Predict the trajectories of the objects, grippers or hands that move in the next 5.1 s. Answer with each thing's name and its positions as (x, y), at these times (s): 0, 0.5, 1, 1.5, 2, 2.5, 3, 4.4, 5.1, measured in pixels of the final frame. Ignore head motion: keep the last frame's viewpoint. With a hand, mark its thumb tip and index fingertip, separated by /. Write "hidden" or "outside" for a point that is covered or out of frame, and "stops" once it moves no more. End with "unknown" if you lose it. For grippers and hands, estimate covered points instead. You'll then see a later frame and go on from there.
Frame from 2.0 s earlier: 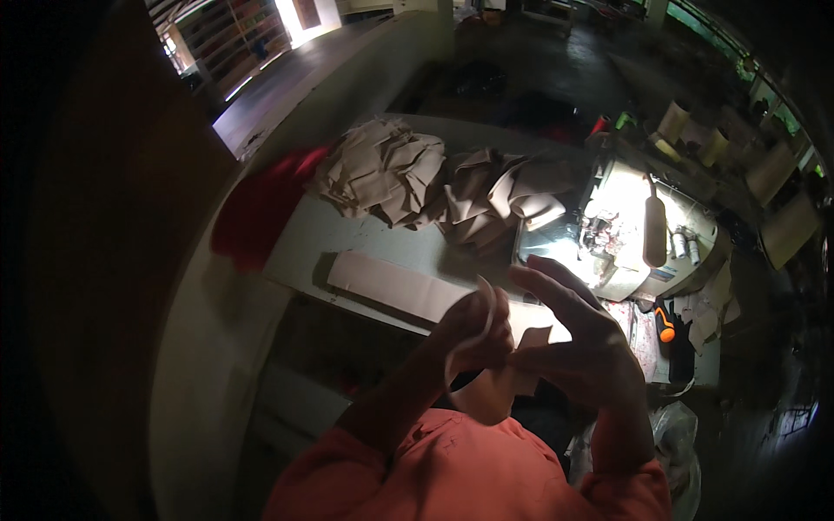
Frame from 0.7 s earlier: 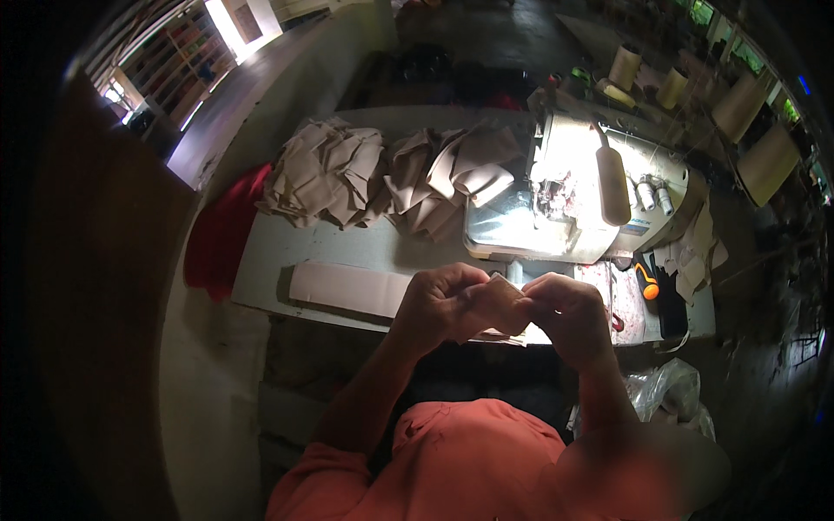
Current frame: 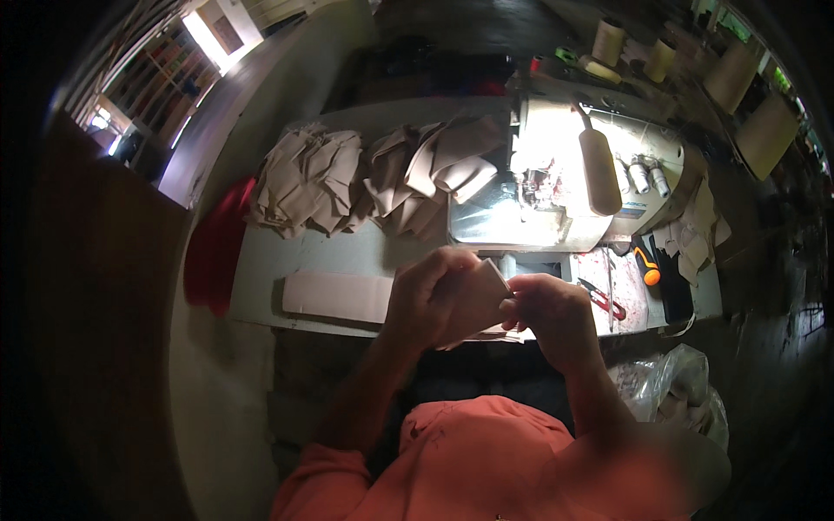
beige fabric strip: (476, 300) (506, 260) (505, 242) (468, 176) (457, 167) stops
beige fabric strip: (370, 298) (370, 298) (370, 298) (370, 298) (433, 311) (386, 299) (404, 289) (497, 251) (485, 218)
left hand: (473, 274)/(472, 266) (508, 245)/(517, 234) (512, 226)/(514, 212) (486, 209)/(490, 198) (456, 235)/(455, 227) (448, 290)/(445, 285) (274, 288)/(290, 264) (506, 227)/(503, 217) (493, 233)/(502, 217)
right hand: (507, 303)/(506, 293) (520, 278)/(520, 264) (525, 261)/(518, 246) (534, 268)/(526, 254) (503, 310)/(520, 313) (515, 304)/(522, 307) (530, 290)/(527, 283) (516, 268)/(513, 257) (518, 256)/(508, 245)

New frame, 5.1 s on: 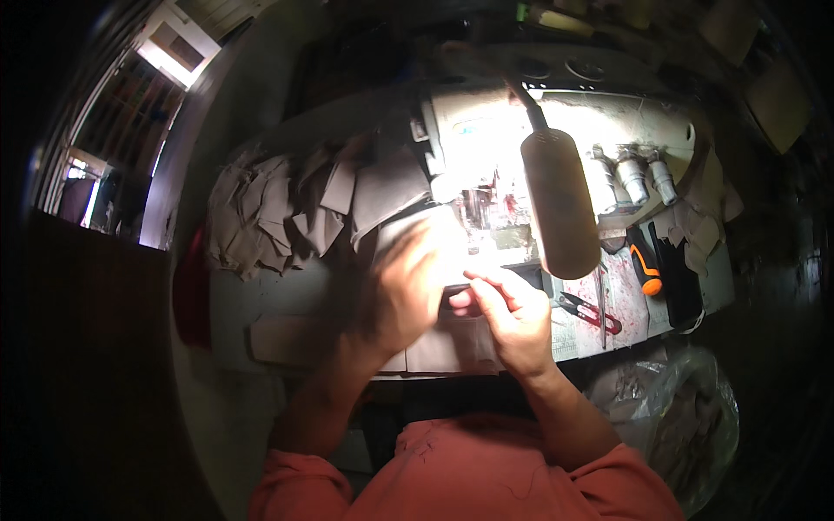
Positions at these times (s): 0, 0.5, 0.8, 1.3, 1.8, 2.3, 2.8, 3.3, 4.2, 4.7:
beige fabric strip: (437, 241) (401, 177) (388, 190) stops
beige fabric strip: (404, 352) (384, 344) (339, 347) (355, 338) (370, 365) (437, 379) (448, 331) (463, 275) (369, 157) (344, 187)
beige fabric strip: hidden hidden hidden hidden (336, 331) (336, 331) (336, 331) (336, 331) (397, 334) (353, 332)
left hand: (441, 268)/(450, 247) (391, 182)/(389, 154) (397, 327)/(395, 316) (281, 343)/(298, 321) (462, 381)/(410, 335) (442, 356)/(450, 338) (444, 304)/(439, 294) (453, 261)/(458, 243) (421, 180)/(419, 149) (440, 328)/(433, 315)
right hand: (478, 288)/(466, 273) (474, 331)/(488, 323) (483, 329)/(493, 326) (485, 326)/(486, 317) (459, 345)/(450, 334) (452, 372)/(445, 323) (466, 346)/(466, 304) (483, 301)/(471, 284) (474, 328)/(491, 323) (478, 328)/(491, 324)

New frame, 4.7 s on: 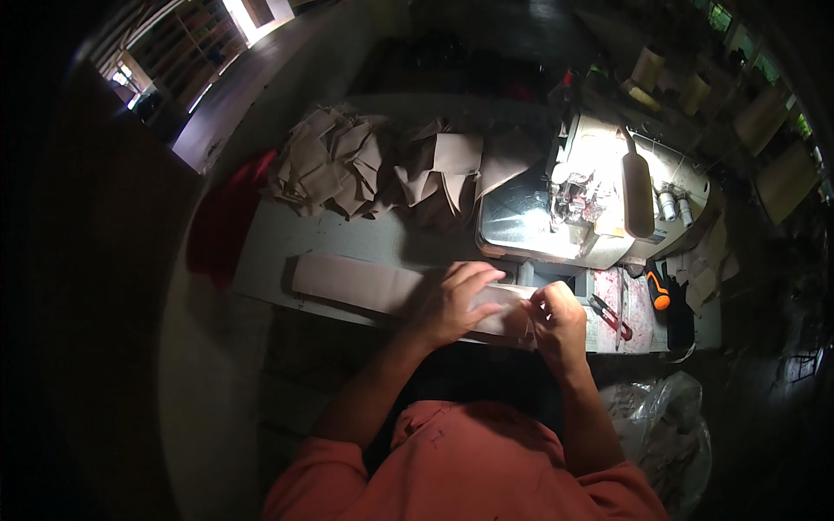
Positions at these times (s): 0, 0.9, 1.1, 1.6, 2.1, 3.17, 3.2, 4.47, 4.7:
beige fabric strip: (397, 292) (416, 281) (498, 295) (496, 318) (511, 293) (501, 200) (496, 188) (481, 167) (481, 167)
beige fabric strip: hidden hidden (369, 284) (369, 284) (369, 284) (369, 284) (369, 284) (415, 297) (417, 296)
left hand: (496, 296)/(494, 283) (284, 256)/(295, 234) (484, 307)/(470, 261) (520, 295)/(520, 296) (531, 269)/(515, 269) (513, 220)/(524, 203) (511, 216)/(521, 200) (512, 302)/(505, 294) (512, 301)/(515, 296)
right hand: (527, 304)/(538, 302) (549, 293)/(542, 290) (534, 292)/(519, 295) (528, 322)/(526, 294) (532, 306)/(528, 284) (550, 276)/(543, 263) (554, 281)/(547, 267) (524, 308)/(527, 299) (523, 308)/(527, 313)

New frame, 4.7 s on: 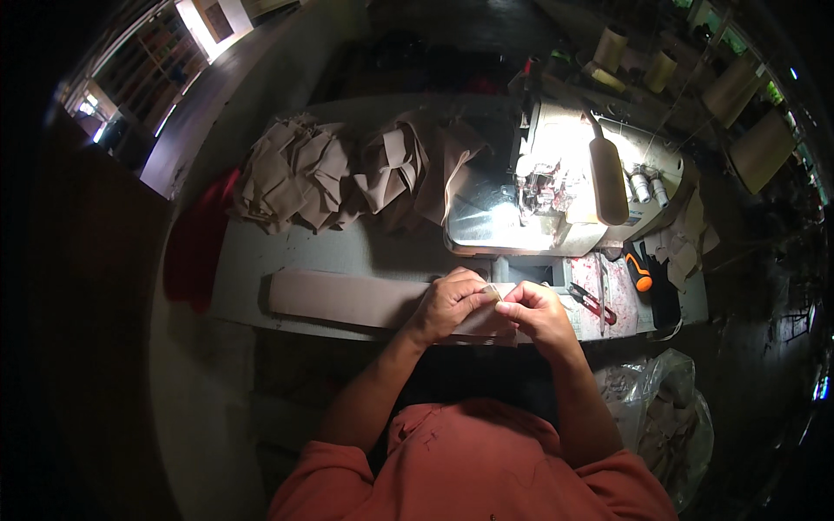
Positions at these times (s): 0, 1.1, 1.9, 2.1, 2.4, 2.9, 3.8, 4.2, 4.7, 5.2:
beige fabric strip: (394, 302) (391, 302) (495, 304) (484, 302) (473, 305) (485, 261) (476, 309) (490, 307) (479, 303) (481, 330)
left hand: (488, 299)/(491, 293) (482, 298)/(480, 290) (508, 338)/(493, 276) (500, 306)/(488, 262) (495, 275)/(491, 277) (506, 237)/(511, 227) (505, 270)/(507, 253) (503, 299)/(493, 264) (459, 282)/(459, 279) (462, 283)/(468, 280)
right hand: (500, 305)/(505, 309) (489, 312)/(495, 302) (516, 302)/(497, 301) (509, 316)/(501, 306) (512, 316)/(504, 310) (514, 271)/(508, 270) (526, 298)/(534, 278) (526, 312)/(539, 279) (542, 329)/(552, 331) (532, 359)/(538, 361)

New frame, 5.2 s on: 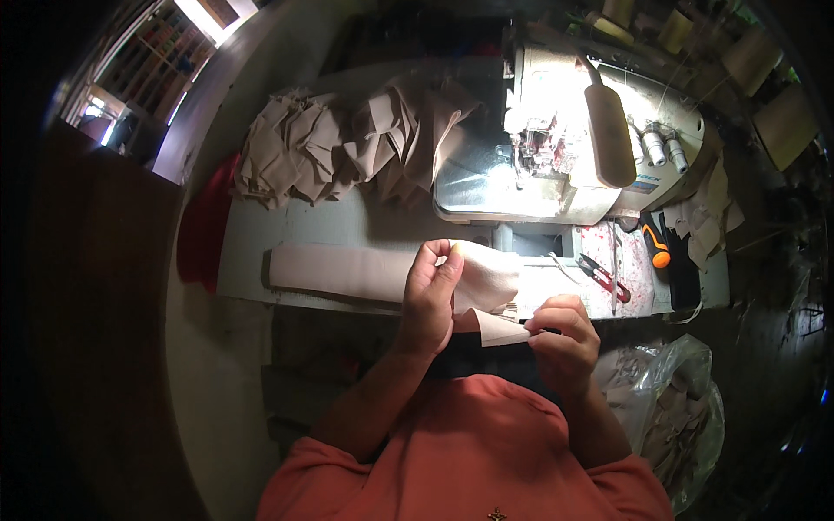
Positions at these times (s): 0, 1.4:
beige fabric strip: (486, 302) (549, 300)
left hand: (455, 252)/(462, 249) (548, 284)/(544, 260)
right hand: (530, 338)/(535, 342) (576, 266)/(578, 270)

